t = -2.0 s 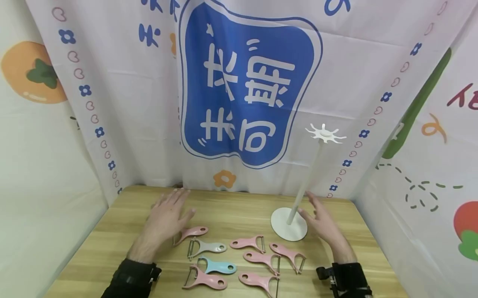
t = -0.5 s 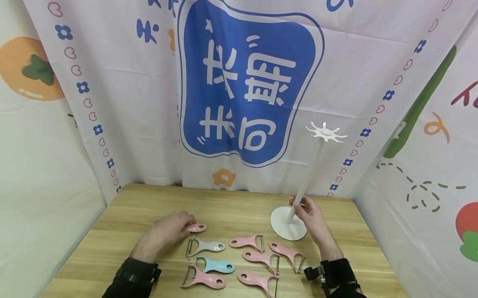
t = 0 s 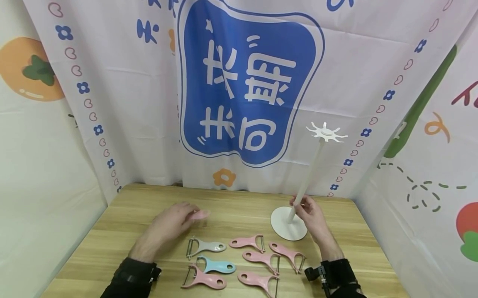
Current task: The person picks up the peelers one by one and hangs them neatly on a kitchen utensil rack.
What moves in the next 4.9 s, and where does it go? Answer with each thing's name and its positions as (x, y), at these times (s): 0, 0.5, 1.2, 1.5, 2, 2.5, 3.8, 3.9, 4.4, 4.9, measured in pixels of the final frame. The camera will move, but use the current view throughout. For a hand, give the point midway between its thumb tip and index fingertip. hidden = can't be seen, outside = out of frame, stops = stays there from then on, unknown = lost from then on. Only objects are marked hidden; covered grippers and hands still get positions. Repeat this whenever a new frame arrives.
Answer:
pink peeler: (196, 216) (201, 207) (201, 206) (201, 206) (212, 207) (223, 200) (255, 150) (256, 148) (266, 136) (275, 127)
white utensil rack: (305, 180) (306, 181) (300, 183) (295, 184) stops
left hand: (192, 215) (194, 209) (195, 208) (195, 208) (206, 209) (218, 201) (247, 153) (248, 151) (258, 138) (268, 131)
right hand: (287, 200) (287, 200) (280, 203) (276, 205) stops

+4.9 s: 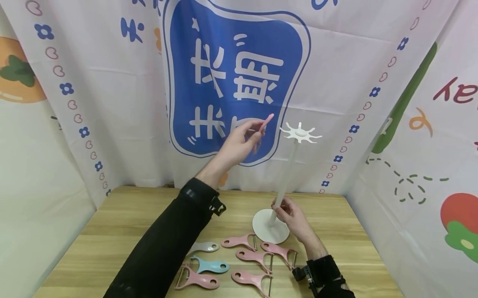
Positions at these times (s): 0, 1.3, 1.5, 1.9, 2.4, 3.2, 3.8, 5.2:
pink peeler: (264, 125) (280, 132) (281, 135) (282, 139) (284, 144) stops
left hand: (257, 129) (273, 134) (274, 136) (275, 138) (273, 139) (255, 149) (247, 168) (224, 218)

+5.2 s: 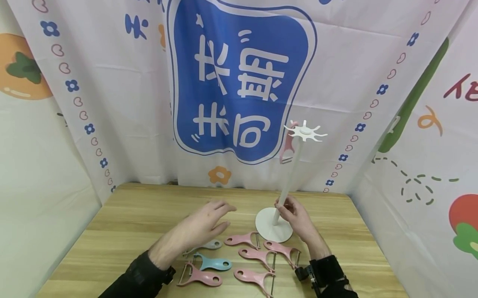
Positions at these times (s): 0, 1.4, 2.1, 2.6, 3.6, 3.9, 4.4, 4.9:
light gray peeler: (208, 245) (211, 244) (214, 239) (219, 226) (224, 193) (227, 183) (231, 169) (241, 157)
left hand: (227, 216) (204, 244) (208, 237) (212, 225) (219, 195) (222, 184) (227, 169) (236, 158)

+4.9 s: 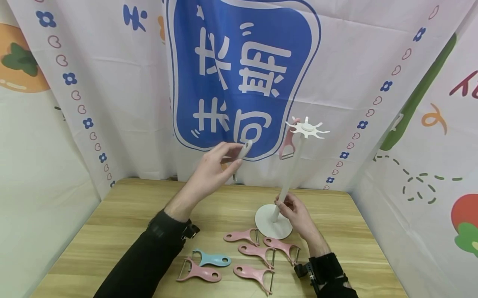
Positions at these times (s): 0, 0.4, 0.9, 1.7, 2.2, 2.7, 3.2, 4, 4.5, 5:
light gray peeler: (242, 154) (249, 148) (256, 141) (267, 132) (277, 129) (280, 129) (279, 135) (282, 140) stops
left hand: (236, 155) (243, 150) (250, 143) (262, 133) (271, 130) (274, 129) (274, 133) (277, 137) stops

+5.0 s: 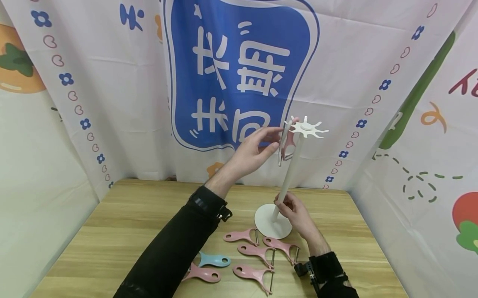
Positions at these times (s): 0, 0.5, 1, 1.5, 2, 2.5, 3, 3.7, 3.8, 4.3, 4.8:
left hand: (274, 138) (261, 145) (251, 157) (245, 172) (244, 189) (245, 207) (243, 228) (222, 256) (219, 259) (209, 260) (206, 258)

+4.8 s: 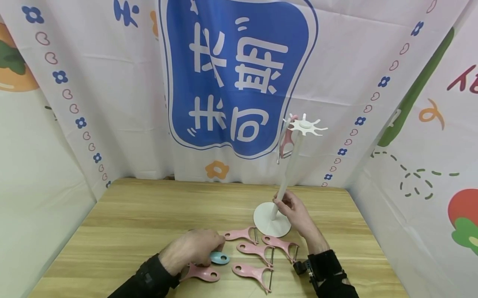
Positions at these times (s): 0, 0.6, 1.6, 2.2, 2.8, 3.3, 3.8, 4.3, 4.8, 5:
light blue peeler: (216, 257) (219, 247) (229, 219) (235, 202) (238, 189) (241, 178) (248, 169) (259, 158) (270, 148) (273, 145)
left hand: (205, 257) (212, 248) (223, 220) (229, 202) (233, 189) (236, 180) (243, 169) (253, 158) (263, 150) (266, 147)

